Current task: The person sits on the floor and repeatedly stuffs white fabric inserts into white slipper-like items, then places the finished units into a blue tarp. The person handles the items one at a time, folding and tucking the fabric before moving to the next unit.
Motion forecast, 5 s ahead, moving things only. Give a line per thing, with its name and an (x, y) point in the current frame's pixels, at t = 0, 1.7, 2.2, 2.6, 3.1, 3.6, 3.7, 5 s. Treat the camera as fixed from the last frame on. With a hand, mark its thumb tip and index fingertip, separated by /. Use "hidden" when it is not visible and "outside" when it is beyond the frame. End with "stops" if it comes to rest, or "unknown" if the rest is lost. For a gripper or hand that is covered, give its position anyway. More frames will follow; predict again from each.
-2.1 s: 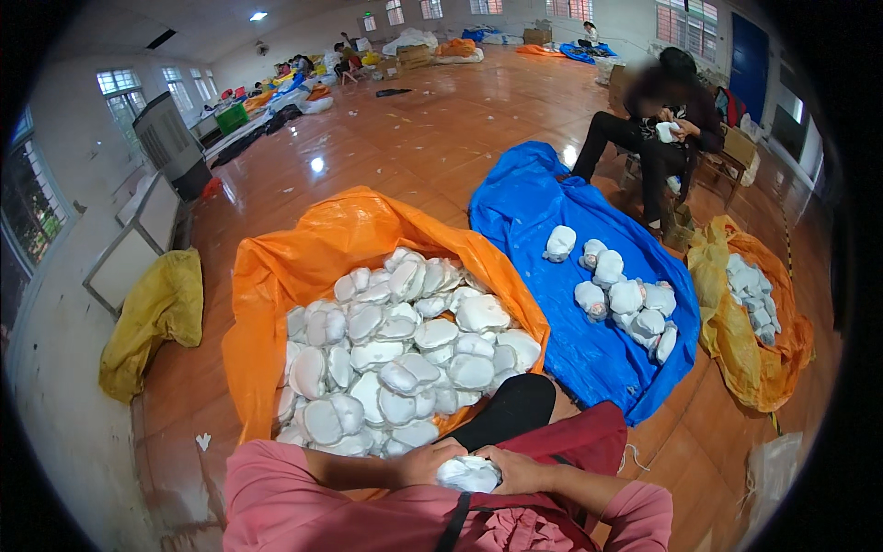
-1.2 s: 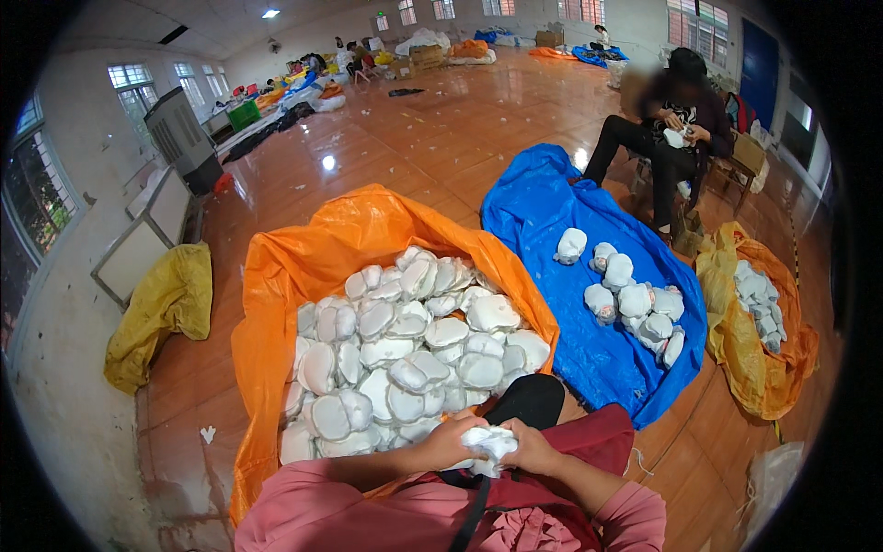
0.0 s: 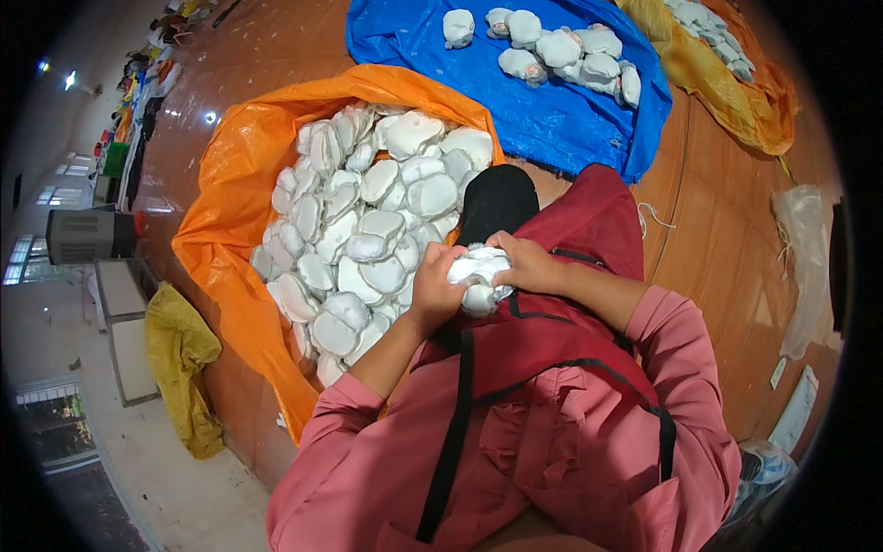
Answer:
left hand: (468, 279)/(464, 252) (461, 289)/(454, 271) (472, 296)/(462, 283) (473, 290)/(457, 271) (467, 291)/(454, 269) (458, 291)/(449, 277) (461, 292)/(452, 282) (466, 280)/(453, 268)
right hand: (492, 284)/(490, 247) (479, 296)/(481, 258) (475, 291)/(481, 257) (479, 296)/(484, 259) (482, 294)/(485, 262) (472, 286)/(475, 259) (474, 279)/(474, 258) (479, 292)/(482, 258)

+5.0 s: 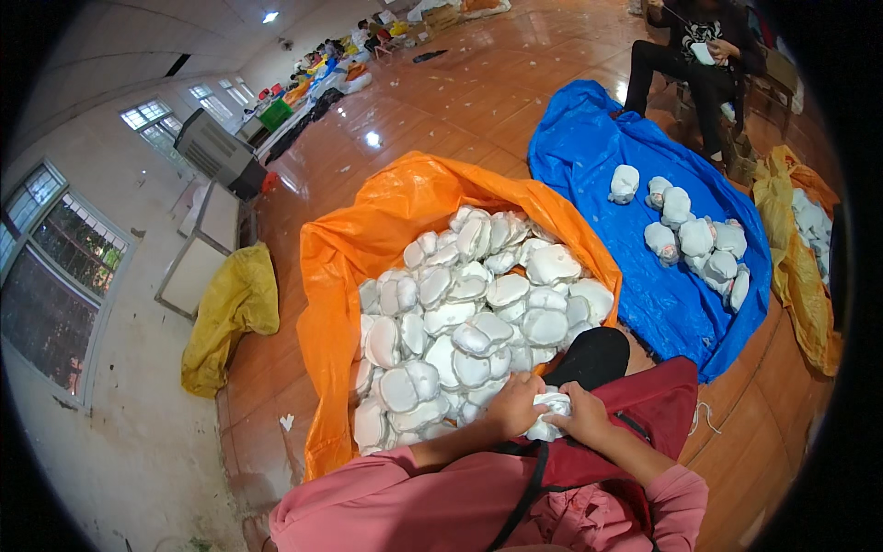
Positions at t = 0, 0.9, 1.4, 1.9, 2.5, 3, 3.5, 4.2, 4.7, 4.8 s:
right hand: (547, 420)/(564, 395) (547, 410)/(559, 386) (546, 411)/(563, 385) (554, 406)/(566, 386) (573, 420)/(574, 405) (560, 432)/(566, 410) (557, 424)/(564, 405) (547, 397)/(557, 387) (550, 419)/(559, 405) (552, 424)/(559, 409)

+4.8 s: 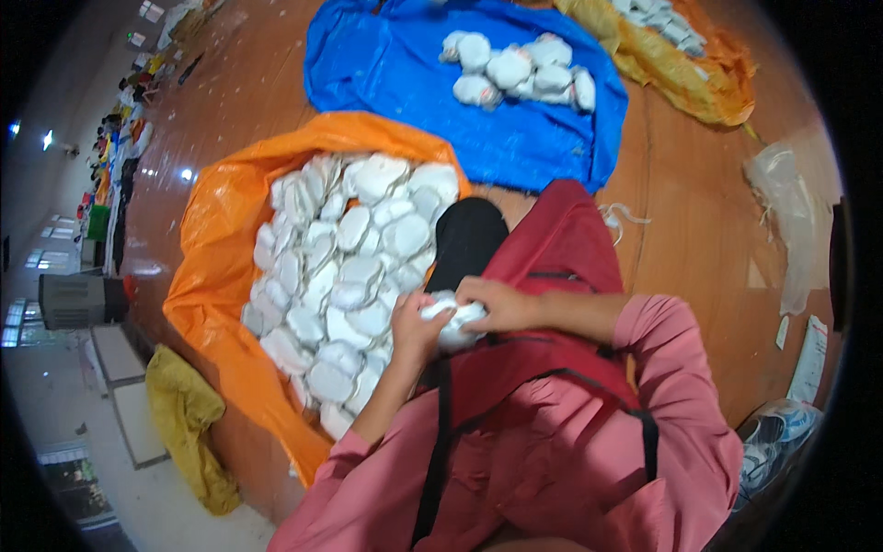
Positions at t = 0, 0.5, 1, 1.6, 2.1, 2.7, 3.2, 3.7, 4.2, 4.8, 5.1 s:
white and grey fabric slipper-like item: (455, 319) (451, 320) (447, 321) (445, 328) (441, 339) (450, 337) (444, 326) (459, 318) (460, 335) (468, 334) (473, 321)
left hand: (449, 311)/(430, 304) (440, 318)/(429, 316) (436, 333)/(433, 318) (425, 313)/(417, 297) (446, 334)/(441, 314) (460, 332)/(442, 316) (445, 340)/(425, 309) (457, 318)/(436, 296) (454, 344)/(442, 323) (459, 329)/(466, 326) (464, 304)/(462, 300)
right hand: (468, 324)/(464, 307) (459, 329)/(453, 305) (448, 321)/(446, 297) (453, 318)/(451, 303) (457, 327)/(447, 317) (460, 323)/(458, 303) (443, 296)/(428, 301) (450, 299)/(444, 292) (470, 341)/(475, 317) (471, 345)/(469, 323) (478, 321)/(474, 300)

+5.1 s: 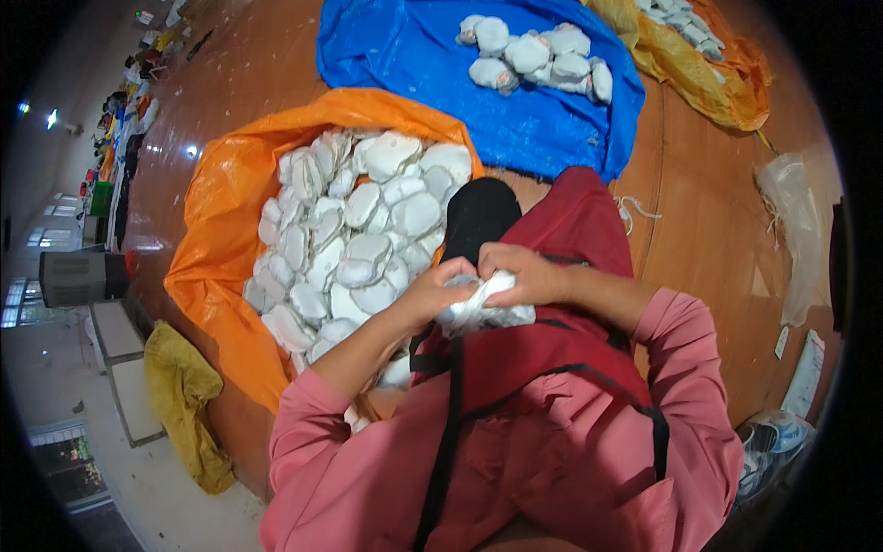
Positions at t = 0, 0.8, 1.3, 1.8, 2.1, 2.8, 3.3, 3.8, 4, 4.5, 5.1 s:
white and grey fabric slipper-like item: (484, 304) (464, 268) (472, 270) (470, 271) (468, 269) (463, 272) (464, 272) (466, 268) (469, 265) (472, 267) (467, 262)
left hand: (476, 286)/(473, 281) (444, 237)/(433, 242) (457, 244)/(442, 241) (448, 237)/(439, 237) (441, 228)/(447, 234) (426, 231)/(442, 236) (436, 265)/(427, 239) (435, 256)/(429, 237) (430, 254)/(429, 237) (439, 251)/(436, 237) (432, 248)/(432, 236)
right hand: (489, 303)/(487, 282) (465, 265)/(471, 248) (468, 269)/(478, 250) (466, 264)/(484, 256) (472, 265)/(488, 256) (478, 267)/(472, 257) (480, 255)/(470, 253) (480, 248)/(466, 239) (482, 241)/(467, 234) (482, 244)/(465, 240) (489, 233)/(482, 227)

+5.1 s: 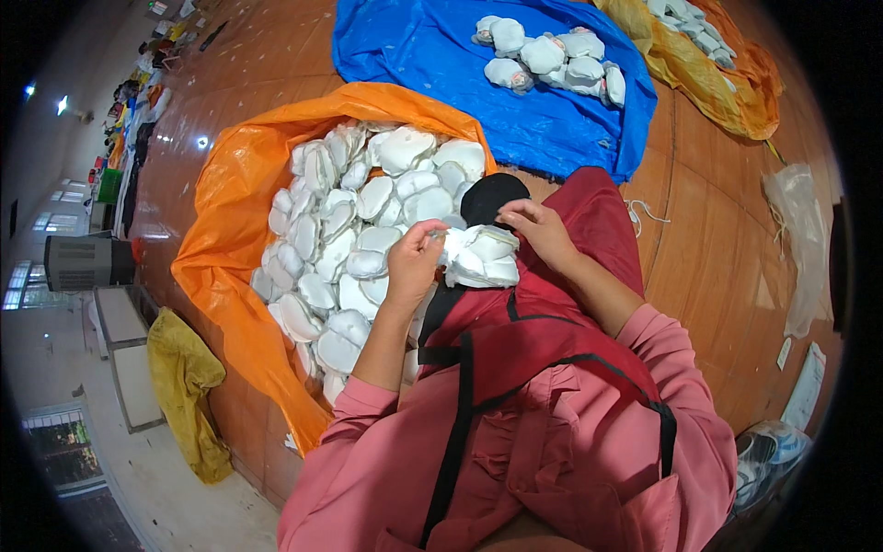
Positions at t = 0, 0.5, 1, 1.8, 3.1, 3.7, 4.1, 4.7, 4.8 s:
white and grey fabric slipper-like item: (479, 255) (481, 263) (498, 257) (492, 263) (487, 264) (486, 257) (485, 252) (474, 258) (475, 259)
left hand: (444, 240)/(445, 228) (460, 231)/(461, 214) (471, 245)/(473, 219) (487, 224)/(476, 218) (485, 236)/(482, 221) (480, 211)/(477, 197) (477, 205)/(470, 194) stops
right hand: (501, 227)/(494, 221) (468, 277)/(472, 242) (490, 257)/(483, 236) (489, 257)/(482, 217) (497, 258)/(498, 237) (489, 239)/(489, 226) (491, 234)/(491, 222) (488, 242)/(493, 238) (490, 246)/(495, 238)

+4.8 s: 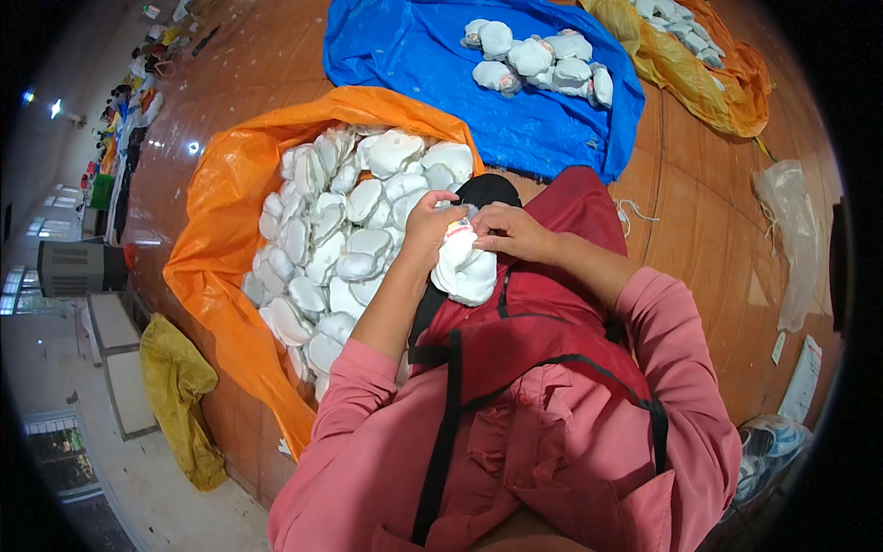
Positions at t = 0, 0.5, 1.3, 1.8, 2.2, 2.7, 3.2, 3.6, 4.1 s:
white and grey fabric slipper-like item: (464, 259) (465, 255) (468, 255) (466, 243) (469, 236) (467, 232) (480, 252) (485, 264) (490, 266)
left hand: (464, 210)/(456, 199) (459, 209)/(451, 202) (465, 203)/(455, 198) (462, 190)/(451, 184) (464, 186)/(456, 182) (459, 187)/(459, 189) (466, 250)/(484, 208) (475, 259)/(485, 228) (483, 239)/(476, 227)
right hand: (478, 246)/(483, 238) (474, 247)/(478, 238) (477, 264)/(484, 238) (469, 250)/(471, 229) (462, 243)/(466, 222) (477, 242)/(475, 225) (507, 262)/(494, 244) (511, 268)/(497, 250) (503, 270)/(500, 243)

